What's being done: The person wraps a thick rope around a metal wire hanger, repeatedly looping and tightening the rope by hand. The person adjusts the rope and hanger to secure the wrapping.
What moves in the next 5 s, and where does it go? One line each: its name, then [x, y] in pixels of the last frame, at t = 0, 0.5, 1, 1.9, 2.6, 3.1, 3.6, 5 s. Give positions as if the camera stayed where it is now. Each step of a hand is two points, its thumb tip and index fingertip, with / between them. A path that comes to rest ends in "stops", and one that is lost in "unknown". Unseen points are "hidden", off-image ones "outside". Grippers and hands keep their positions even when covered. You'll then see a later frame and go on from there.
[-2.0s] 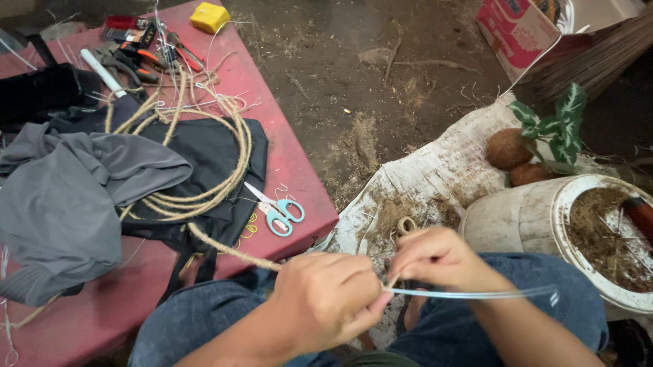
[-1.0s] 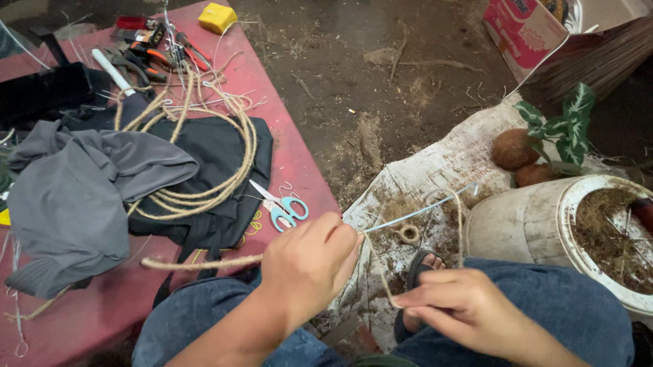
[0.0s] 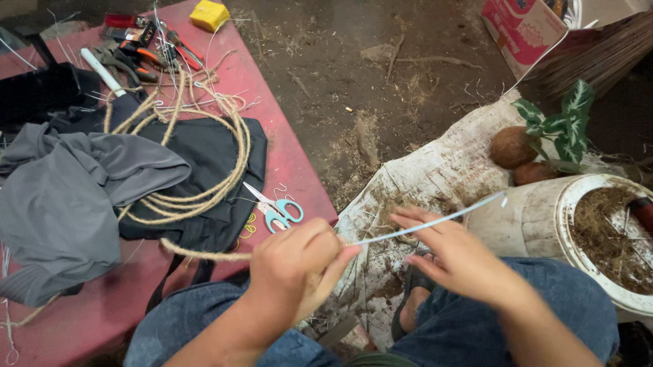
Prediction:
metal hanger wire partly wrapped in rope: [345, 245] [352, 258] [354, 271] [338, 253] [349, 262] [346, 268] [350, 246] [351, 247]
jute rope strand: [363, 260] [371, 250] [373, 269] [423, 251] [361, 262] [408, 244] [377, 288] [367, 294]
left hand: [359, 249]/[329, 258] [371, 279]/[349, 265] [374, 282]/[356, 270] [365, 257]/[350, 257] [365, 275]/[360, 258] [354, 275]/[343, 275] [357, 252]/[353, 244] [353, 257]/[372, 231]
right hand: [406, 261]/[391, 218] [386, 266]/[380, 274] [383, 278]/[379, 289] [483, 267]/[471, 256] [363, 283]/[350, 275] [459, 220]/[458, 224] [395, 345]/[407, 342] outside/[401, 349]

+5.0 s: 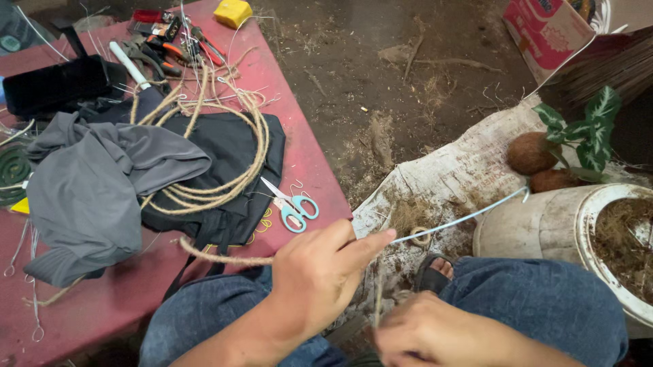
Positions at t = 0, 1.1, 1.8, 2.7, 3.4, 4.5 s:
jute rope strand: [379, 296] [374, 253] [386, 260] [395, 252] [387, 263] [395, 295]
left hand: [368, 258]/[389, 233] [378, 255]/[368, 253] [378, 264]/[373, 262] [390, 259]/[378, 256] [386, 260]/[377, 258] [369, 252]/[374, 237]
right hand: outside/[412, 354] [380, 268]/[369, 259] [394, 264]/[395, 278] [421, 242]/[396, 243] [389, 270]/[380, 250] outside/[481, 364]

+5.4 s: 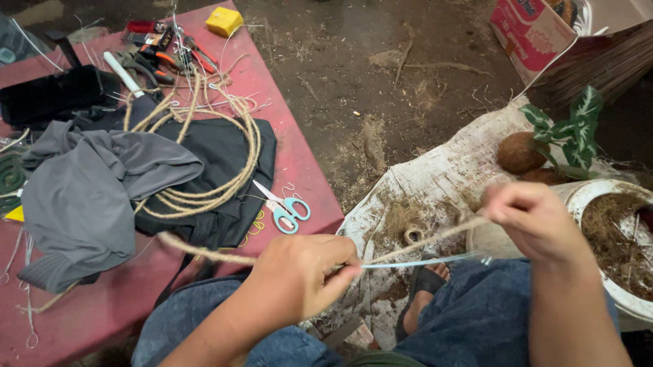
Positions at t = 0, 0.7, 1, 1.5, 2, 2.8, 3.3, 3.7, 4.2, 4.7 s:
metal hanger wire partly wrapped in rope: [347, 266] [360, 259] [352, 273] [348, 251] [352, 265] [350, 241] [352, 263] [333, 255] [343, 257] [351, 270]
jute rope strand: [423, 242] [366, 269] [394, 238] [389, 302] [366, 261] [367, 291] [369, 250] [427, 262] [357, 265] [406, 236]
left hand: [355, 272]/[346, 265] [366, 263]/[365, 260] [356, 284]/[350, 275] [363, 254]/[366, 248] [360, 274]/[352, 270] [356, 246]/[357, 237] [354, 274]/[354, 264] [352, 263]/[344, 260] [359, 267]/[361, 255] [355, 280]/[352, 272]
right hand: [498, 216]/[495, 218] [364, 296]/[359, 295] [427, 209]/[426, 211] [433, 366]/[441, 363] [374, 282]/[370, 272] [380, 362]/[398, 349] [379, 243]/[379, 244] [494, 279]/[493, 284] [363, 308]/[355, 297] [446, 207]/[445, 210]

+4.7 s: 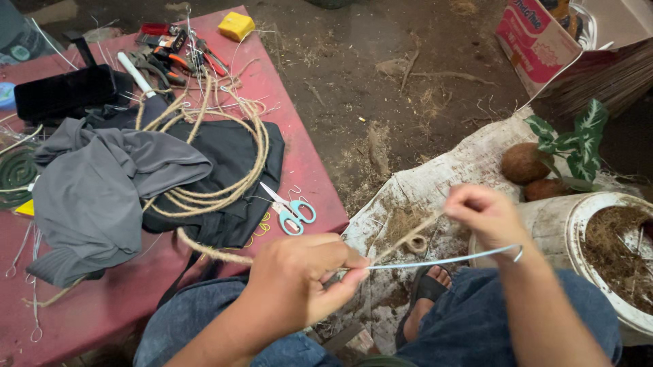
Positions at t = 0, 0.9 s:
metal hanger wire partly wrapped in rope: [355, 268] [351, 253]
jute rope strand: [408, 238] [367, 252]
left hand: [359, 278]/[356, 270] [359, 256]/[357, 249]
right hand: [448, 210]/[447, 212] [378, 263]/[373, 270]

